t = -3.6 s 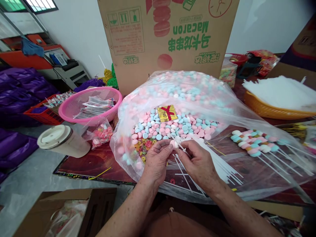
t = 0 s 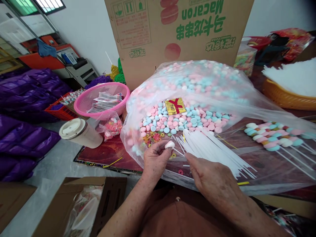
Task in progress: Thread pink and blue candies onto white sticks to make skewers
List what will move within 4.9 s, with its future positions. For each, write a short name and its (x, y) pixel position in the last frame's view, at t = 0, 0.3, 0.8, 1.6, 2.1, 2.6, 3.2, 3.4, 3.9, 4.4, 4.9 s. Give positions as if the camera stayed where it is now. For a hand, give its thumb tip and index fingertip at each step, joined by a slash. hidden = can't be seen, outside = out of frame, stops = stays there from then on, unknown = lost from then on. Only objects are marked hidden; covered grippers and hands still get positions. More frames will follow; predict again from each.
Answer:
white marshmallow candy: (170, 144) (173, 148) (186, 150) (185, 150) (181, 148) (190, 144) (185, 146) (182, 151) stops
pink marshmallow candy: hidden hidden (184, 149) (183, 148) (179, 148) (189, 143) (183, 145) (180, 150) (179, 154) (178, 151) hidden
white skewer stick: (182, 154) (181, 156) (189, 153) (188, 153) (184, 150) (193, 147) (188, 148) (186, 153) (185, 157) stops
yellow candy ring: hidden hidden hidden hidden (169, 139) (186, 141) (179, 144) (177, 149) (177, 152) (176, 149) hidden
green candy ring: hidden hidden hidden hidden hidden hidden (169, 141) (169, 140) (172, 145) (174, 148) hidden
left hand: (173, 147)/(171, 142) (177, 153)/(176, 147) (162, 134)/(163, 135) (167, 138)/(167, 139) (172, 141)/(169, 137) (175, 139)/(175, 134) (170, 144)/(169, 139) (171, 144)/(168, 136) (173, 146)/(173, 141) (172, 147)/(172, 144) (175, 153)/(180, 149)
right hand: (193, 166)/(186, 160) (191, 166)/(182, 161) (193, 155)/(190, 161) (191, 155)/(189, 160) (189, 154)/(186, 157) (196, 152)/(192, 153) (191, 153)/(188, 156) (190, 159)/(186, 160) (190, 163)/(187, 166) (187, 159)/(184, 160) (185, 160)/(181, 161)

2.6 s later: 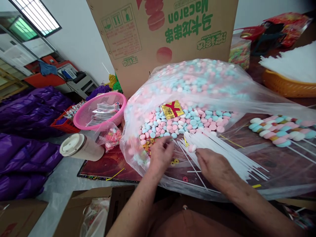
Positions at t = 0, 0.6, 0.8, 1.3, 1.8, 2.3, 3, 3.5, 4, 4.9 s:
white marshmallow candy: (193, 148) (187, 151) (184, 157) (184, 160) (183, 157) (184, 159) (171, 132) (177, 137) (177, 142) (180, 139)
pink marshmallow candy: (191, 147) (184, 150) (182, 156) (182, 160) (180, 157) hidden hidden (176, 135) (176, 140) (179, 137)
white skewer stick: (196, 151) (190, 153) (188, 158) (188, 162) (186, 159) (187, 161) (174, 134) (181, 141) (182, 149) (184, 143)
yellow candy ring: (187, 145) (181, 149) (178, 154) (179, 158) (178, 155) hidden hidden (174, 132) (175, 138) (177, 135)
green candy ring: hidden (169, 148) (169, 147) (173, 152) (176, 155) hidden hidden (173, 131) (173, 137) (175, 133)
blue marshmallow candy: hidden hidden hidden hidden hidden hidden (159, 143) (170, 144) (171, 146) (171, 147)
left hand: (175, 144)/(176, 139) (170, 151)/(169, 146) (171, 151)/(168, 143) (174, 152)/(173, 147) (173, 153)/(173, 150) (177, 159)/(181, 155) (162, 143)/(160, 142) (174, 146)/(172, 140) (175, 146)/(173, 141) (175, 150)/(171, 143)
right hand: (199, 156)/(195, 158) (194, 159)/(191, 161) (193, 165)/(190, 166) (194, 170)/(191, 172) (190, 165)/(187, 166) (188, 166)/(185, 167) (174, 135)/(174, 136) (175, 146)/(175, 144) (175, 152)/(172, 149) (182, 148)/(182, 155)

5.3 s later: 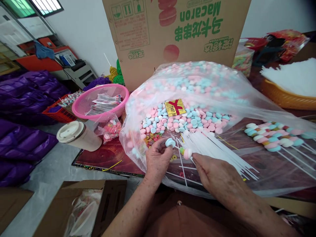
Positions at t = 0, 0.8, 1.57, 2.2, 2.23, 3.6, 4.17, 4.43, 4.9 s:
white marshmallow candy: (189, 154) (177, 154) (180, 154) (183, 153) (183, 153) (200, 146) (195, 161) stops
pink marshmallow candy: (186, 153) (174, 153) (178, 152) (181, 152) (180, 152) (197, 145) (193, 160) stops
white skewer stick: (192, 157) (180, 157) (184, 157) (186, 156) (186, 156) (203, 150) (198, 164) (201, 164) (200, 166)
yellow candy ring: (183, 151) (172, 151) (176, 150) (178, 150) (178, 150) (195, 142) (190, 158) stops
green candy ring: (181, 150) (171, 149) (174, 149) (177, 149) (177, 149) (194, 141) (188, 157) stops
blue marshmallow candy: (169, 142) (168, 143) (179, 146) (173, 145) (173, 145) (190, 137) (184, 154) stops
blue marshmallow candy: (172, 144) hidden hidden (175, 147) (175, 147) (192, 139) (186, 155) stops
left hand: (173, 146)/(170, 139) (162, 136)/(168, 134) (182, 144)/(178, 138) (164, 140)/(161, 138) (164, 141)/(161, 139) (170, 150)/(172, 150) (171, 155)/(172, 156) (171, 159)/(173, 158) (176, 162)/(178, 161)
right hand: (198, 164)/(194, 167) (181, 159)/(182, 170) (190, 156)/(189, 162) (188, 160)/(185, 164) (188, 160)/(185, 164) (202, 155)/(200, 160) (199, 165)/(200, 173) (201, 169)/(202, 175) (204, 169)/(203, 175)

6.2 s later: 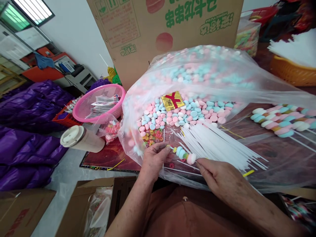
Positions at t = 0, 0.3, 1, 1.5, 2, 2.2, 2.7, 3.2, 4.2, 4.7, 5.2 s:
white marshmallow candy: (193, 159) (192, 159) (188, 155) (183, 144) (178, 117) (185, 120) (185, 127) (191, 146) hidden hidden (173, 145)
pink marshmallow candy: (190, 159) (190, 158) (186, 154) (180, 132) (175, 116) (181, 117) (183, 125) (188, 146) hidden hidden hidden
white skewer stick: (197, 161) (196, 161) (192, 158) (182, 145) (176, 117) (182, 123) (185, 134) (193, 151) hidden hidden (171, 152)
yellow candy ring: (187, 157) (187, 155) (183, 152) hidden hidden hidden hidden (184, 144) hidden hidden hidden
green candy ring: (185, 155) (185, 155) (182, 151) hidden hidden hidden hidden (183, 144) hidden hidden hidden
blue marshmallow candy: (180, 152) (180, 151) (177, 147) (178, 137) (170, 115) (179, 110) (180, 117) (178, 140) hidden hidden (166, 139)
blue marshmallow candy: (182, 154) (183, 153) (180, 149) (178, 138) (170, 115) (178, 112) (180, 120) (180, 142) hidden hidden (167, 142)
yellow candy ring: (175, 150) (176, 149) (173, 145) (173, 127) (173, 112) (173, 105) (176, 111) (171, 138) hidden hidden hidden
pink marshmallow candy: hidden hidden hidden hidden hidden hidden (178, 138) (167, 138) hidden hidden (160, 136)
left hand: (171, 147)/(170, 146) (174, 147)/(171, 144) (170, 146)/(170, 141) (169, 129)/(178, 131) (167, 121)/(168, 121) (171, 122)/(170, 125) (181, 143)/(177, 135) (171, 139)/(167, 136) unknown
right hand: (201, 166)/(203, 176) (201, 165)/(200, 174) (195, 162)/(193, 169) (184, 147)/(182, 152) (176, 121)/(176, 120) (179, 124)/(180, 122) (180, 136)/(181, 138) (193, 153)/(197, 162) unknown

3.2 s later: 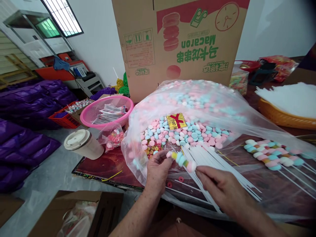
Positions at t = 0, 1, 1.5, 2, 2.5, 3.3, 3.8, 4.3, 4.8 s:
white marshmallow candy: (192, 167) hidden hidden (177, 161) (180, 170) (230, 167) (267, 166) stops
white skewer stick: (196, 170) hidden hidden (180, 165) (187, 174) (239, 175) (278, 176) stops
blue marshmallow candy: (180, 158) hidden hidden (171, 155) (174, 161) (222, 160) (256, 158) stops
blue marshmallow candy: (182, 161) hidden hidden (169, 159) (181, 164) hidden hidden hidden hidden
pink marshmallow candy: (169, 155) hidden hidden (164, 151) hidden hidden (246, 152) stops
white skewer stick: hidden hidden hidden hidden hidden (165, 154) (165, 165) (179, 160) (176, 150)
blue marshmallow candy: hidden hidden hidden hidden hidden (156, 153) (156, 153) (151, 151) (164, 154)

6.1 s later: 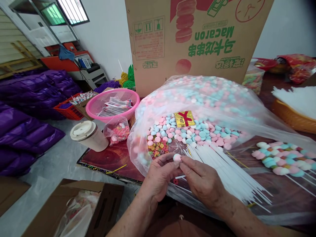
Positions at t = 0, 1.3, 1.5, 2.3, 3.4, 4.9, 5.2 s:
white skewer stick: (187, 154) (188, 168) (188, 168) (188, 171) (191, 171) (188, 166) (198, 150)
blue marshmallow candy: (177, 158) (178, 162) (180, 163) (184, 168) (186, 167) (183, 163) (193, 146)
pink marshmallow candy: (179, 160) (181, 163) (185, 165) (187, 169) (188, 170) (185, 164) (195, 148)
orange candy ring: hidden hidden hidden hidden (174, 157) hidden (190, 144)
left hand: (180, 162)/(177, 156) (181, 167)/(182, 161) (184, 169)/(187, 159) (175, 156)/(170, 157) (177, 157)/(172, 154) (182, 157)/(178, 156) (187, 149)/(189, 141)
right hand: (188, 171)/(178, 165) (202, 180)/(196, 181) (196, 172)/(190, 172) (195, 176)/(193, 181) (195, 175)/(193, 180) (192, 172)/(188, 173) (199, 151)/(196, 155)

